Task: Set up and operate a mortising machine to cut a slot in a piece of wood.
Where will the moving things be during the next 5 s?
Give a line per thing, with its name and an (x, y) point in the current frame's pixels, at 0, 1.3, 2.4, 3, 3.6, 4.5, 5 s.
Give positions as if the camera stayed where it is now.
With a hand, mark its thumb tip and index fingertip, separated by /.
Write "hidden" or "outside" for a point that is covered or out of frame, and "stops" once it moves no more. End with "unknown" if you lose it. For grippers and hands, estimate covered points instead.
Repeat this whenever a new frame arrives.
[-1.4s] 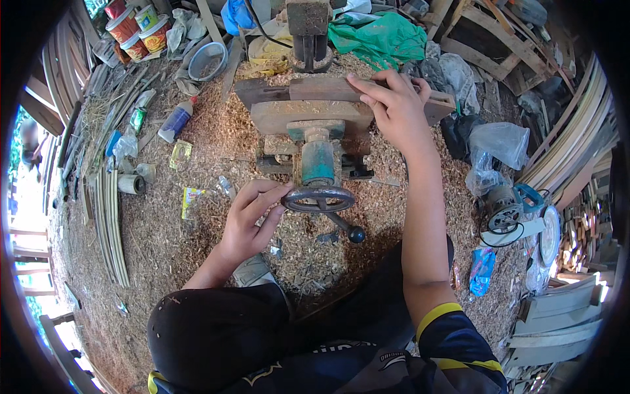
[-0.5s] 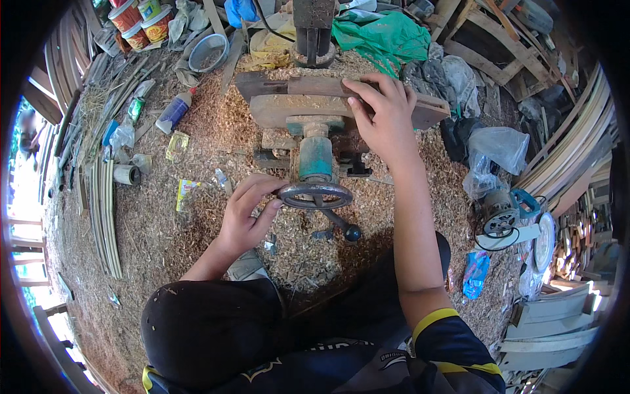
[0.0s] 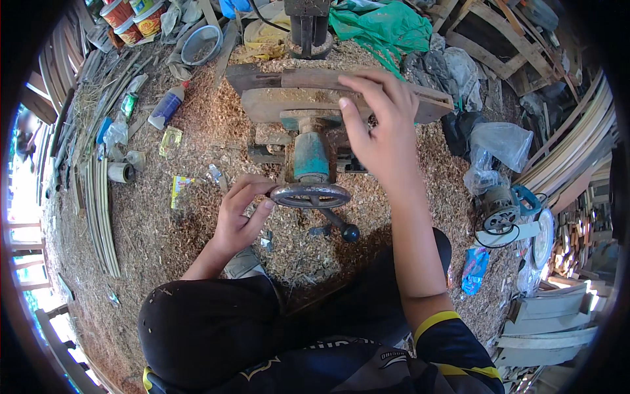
long slotted wooden plank: (366, 85) (378, 89) (375, 86) (363, 86) (360, 84) (369, 85) (379, 86)
round metal handwheel: (309, 195) (320, 195) stops
left hand: (271, 201)/(273, 188) (283, 202)/(284, 186) (301, 157)/(299, 102) (306, 162)/(300, 102) (299, 204)/(300, 169) (300, 196)/(298, 181) (299, 197)/(300, 182)
right hand: (344, 104)/(345, 83) (350, 200)/(345, 170) (380, 93)/(376, 83) (375, 90)/(370, 79) (369, 106)/(370, 93) (389, 91)/(380, 80) (397, 92)/(390, 82)

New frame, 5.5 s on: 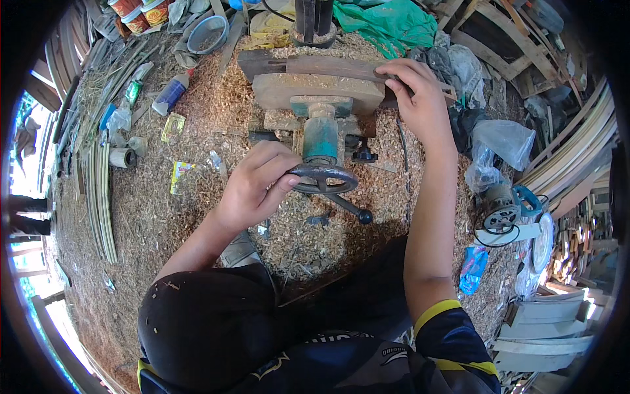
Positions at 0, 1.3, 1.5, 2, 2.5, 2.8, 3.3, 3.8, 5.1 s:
right hand: (391, 80)/(383, 69) (345, 194)/(350, 167) (346, 153)/(344, 136) (377, 77)/(371, 68) (379, 77)/(373, 68) (384, 77)/(379, 68) (382, 77)/(377, 67) (378, 78)/(374, 68) (342, 122)/(342, 94)

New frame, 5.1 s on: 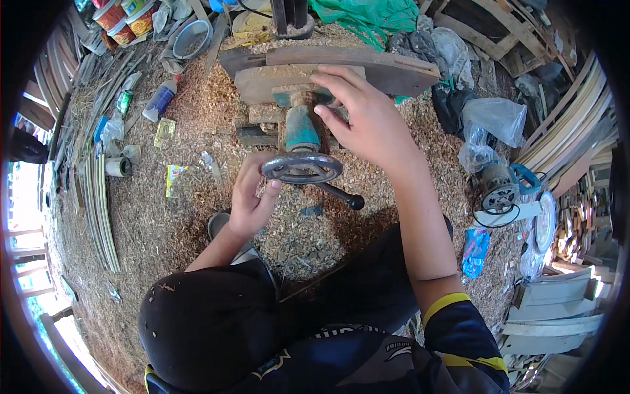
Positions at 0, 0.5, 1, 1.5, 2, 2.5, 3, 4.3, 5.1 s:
left hand: (278, 177)/(278, 163) (274, 179)/(276, 167) (274, 178)/(276, 166) (274, 174)/(277, 160) (291, 166)/(275, 151) (294, 167)/(273, 149) (293, 169)/(273, 148) (297, 171)/(271, 141) (278, 169)/(274, 158)
right hand: (322, 109)/(321, 81) (316, 113)/(315, 98) (330, 169)/(331, 153) (319, 177)/(324, 158) (317, 184)/(325, 162) (325, 175)/(327, 153) (339, 171)/(338, 156) (328, 185)/(337, 161) (343, 171)/(338, 155)

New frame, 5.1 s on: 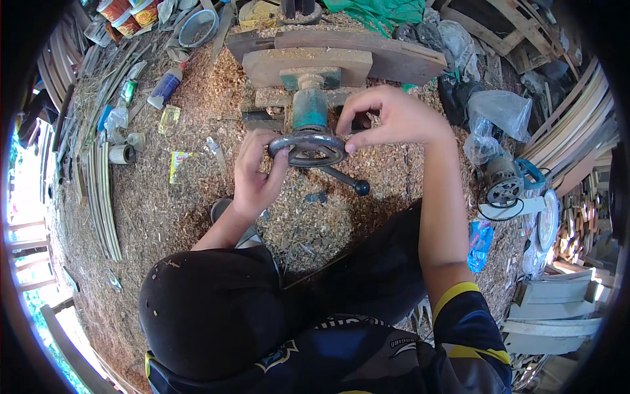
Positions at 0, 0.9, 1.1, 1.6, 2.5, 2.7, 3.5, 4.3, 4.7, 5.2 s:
left hand: (283, 151)/(279, 140) (269, 154)/(286, 144) (265, 146)/(283, 139) (269, 141)/(285, 145) (334, 141)/(311, 138) (326, 144)/(304, 141) (300, 129)/(291, 140) (349, 131)/(330, 139) (322, 129)/(307, 140) (342, 157)/(316, 141)
right hand: (349, 153)/(344, 137) (327, 104)/(335, 104) (328, 103)/(335, 102) (326, 100)/(333, 100) (347, 84)/(349, 87) (350, 82)/(351, 85) (347, 81)/(349, 85) (342, 84)/(344, 87) stops

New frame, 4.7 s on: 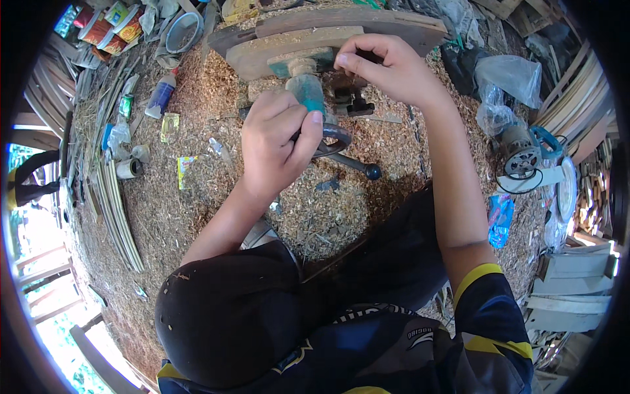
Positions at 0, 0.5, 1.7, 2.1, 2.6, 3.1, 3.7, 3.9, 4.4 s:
left hand: (319, 117)/(305, 131) (345, 143)/(314, 130) (353, 146)/(324, 132) (335, 143)/(313, 126) (320, 121)/(306, 124) (315, 124)/(304, 129) (275, 124)/(286, 136) (293, 116)/(291, 130) (322, 125)/(306, 132)
right hand: (337, 63)/(340, 66) (337, 68)/(338, 69) (345, 59)/(346, 63) (340, 57)/(342, 64) (332, 129)/(330, 129) (353, 134)/(327, 128) (327, 128)/(318, 124) (335, 133)/(333, 136) (342, 137)/(335, 148)

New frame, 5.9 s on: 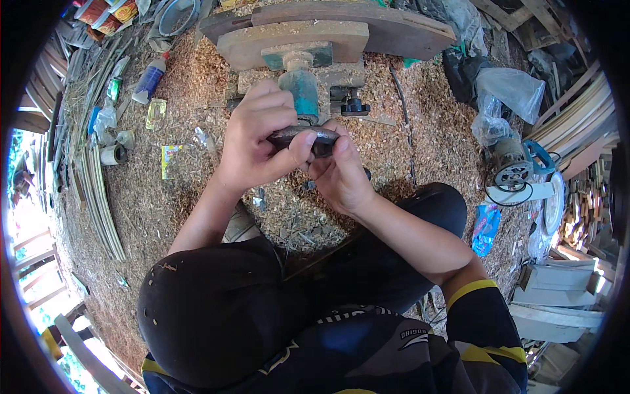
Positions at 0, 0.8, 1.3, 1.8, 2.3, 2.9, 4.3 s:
round metal handwheel: (305, 138) (301, 139) (298, 148) (300, 140) (302, 144) (301, 149) (287, 141)
left hand: (311, 141)/(284, 138) (316, 153)/(284, 137) (293, 155)/(274, 144) (307, 127)/(302, 125) (319, 161)/(300, 138) (311, 156)/(294, 142) (328, 117)/(316, 117)
right hand: (346, 136)/(316, 139) (337, 137)/(312, 148) (307, 154)/(322, 162) (341, 143)/(321, 135) (341, 148)/(313, 141) (320, 151)/(311, 140) unknown

